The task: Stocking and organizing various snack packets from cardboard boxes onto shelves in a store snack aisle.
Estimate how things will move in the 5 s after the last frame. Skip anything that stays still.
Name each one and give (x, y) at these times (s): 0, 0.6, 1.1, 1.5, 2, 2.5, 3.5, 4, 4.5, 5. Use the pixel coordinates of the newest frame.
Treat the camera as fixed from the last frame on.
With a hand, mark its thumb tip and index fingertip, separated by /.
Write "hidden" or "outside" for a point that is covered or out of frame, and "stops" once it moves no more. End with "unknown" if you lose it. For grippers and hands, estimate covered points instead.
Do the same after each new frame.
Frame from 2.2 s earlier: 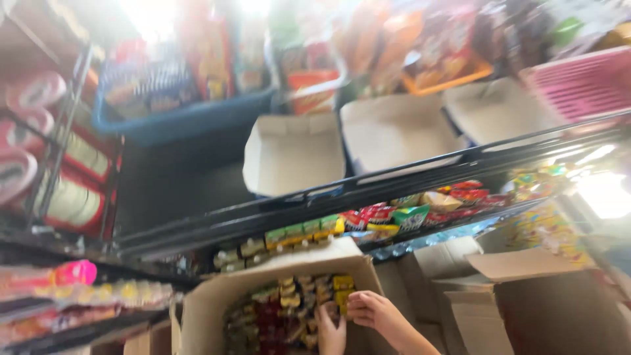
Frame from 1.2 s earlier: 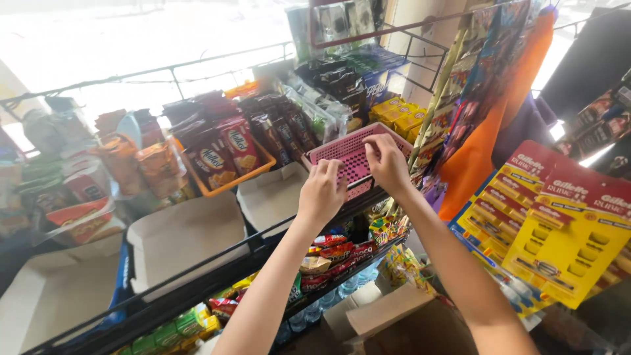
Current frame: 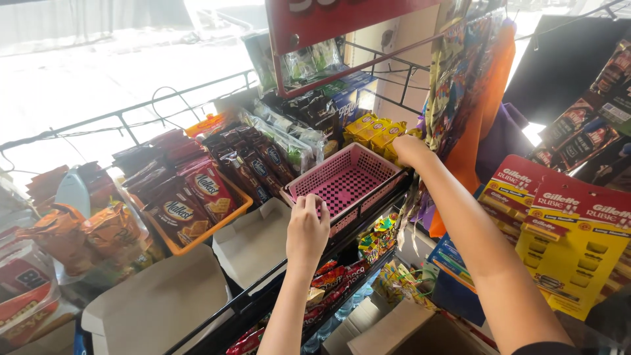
yellow cracker packet: hidden hidden hidden hidden hidden (395, 139) (393, 142) (407, 143) (387, 145) (381, 141)
left hand: (323, 203)/(319, 203) (322, 204)/(318, 205) (323, 204)/(318, 205) (322, 205)/(317, 206) (323, 206)/(318, 208) (325, 208)/(318, 208) (331, 211)/(324, 225) (333, 210)/(322, 231) stops
right hand: (405, 155)/(402, 153) (400, 170)/(389, 143) (405, 161)/(387, 143) (402, 164)/(382, 141) (395, 151)/(387, 141) (398, 147)/(388, 138) (405, 164)/(384, 141) (407, 137)/(401, 114) (387, 160)/(388, 127) (381, 145)/(376, 125)

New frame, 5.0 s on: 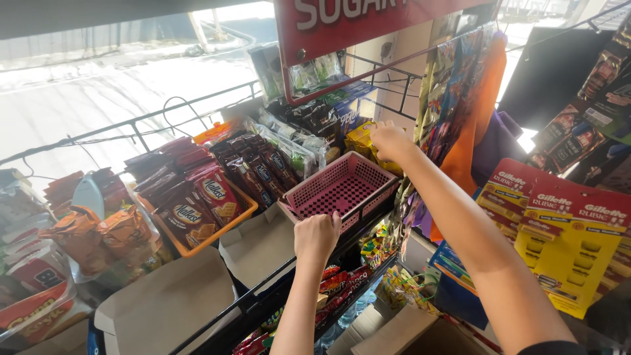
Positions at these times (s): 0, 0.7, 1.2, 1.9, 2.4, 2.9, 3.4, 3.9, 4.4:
yellow cracker packet: (383, 148) (350, 191) outside outside outside outside outside outside outside
yellow cracker packet: (371, 140) (323, 174) outside outside outside outside outside outside outside
left hand: (336, 212)/(324, 235) (341, 215)/(301, 185) outside/(248, 344) outside outside outside outside outside outside
right hand: (382, 151)/(377, 133) (363, 197)/(355, 163) outside outside outside outside outside outside outside

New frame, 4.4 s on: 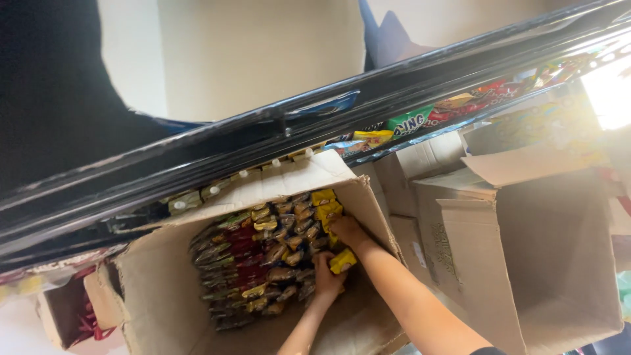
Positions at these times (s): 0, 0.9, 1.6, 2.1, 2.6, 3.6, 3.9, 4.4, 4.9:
yellow cracker packet: (331, 219) (348, 222) hidden hidden hidden hidden hidden hidden hidden
yellow cracker packet: (342, 261) (356, 235) hidden hidden hidden hidden hidden hidden hidden
left hand: (344, 267)/(331, 254) (348, 255)/(329, 241) (448, 238)/(450, 223) outside outside outside outside outside outside
right hand: (337, 236)/(333, 230) (379, 241)/(370, 234) (477, 234)/(464, 225) outside outside outside outside outside outside

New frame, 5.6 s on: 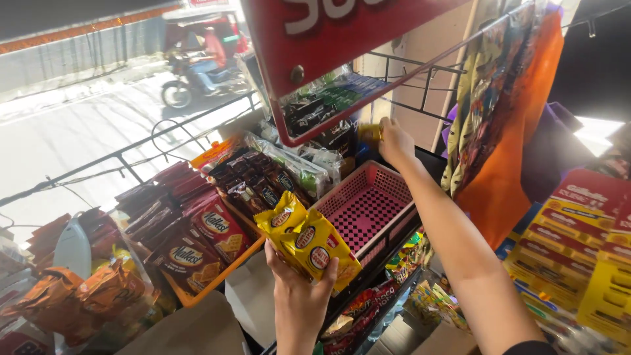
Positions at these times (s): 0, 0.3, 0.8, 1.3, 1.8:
bunch of yellow cracker packets: (309, 240) (298, 247) (260, 295) (257, 294) (258, 275)
yellow cracker packet: (371, 133) (372, 139) outside outside outside
left hand: (333, 261)/(268, 239) (322, 256)/(262, 239) (278, 286)/(233, 280) (297, 286)/(256, 252) (287, 264)/(260, 237)
right hand: (383, 141)/(379, 129) (371, 148)/(391, 125) outside/(413, 345) outside outside

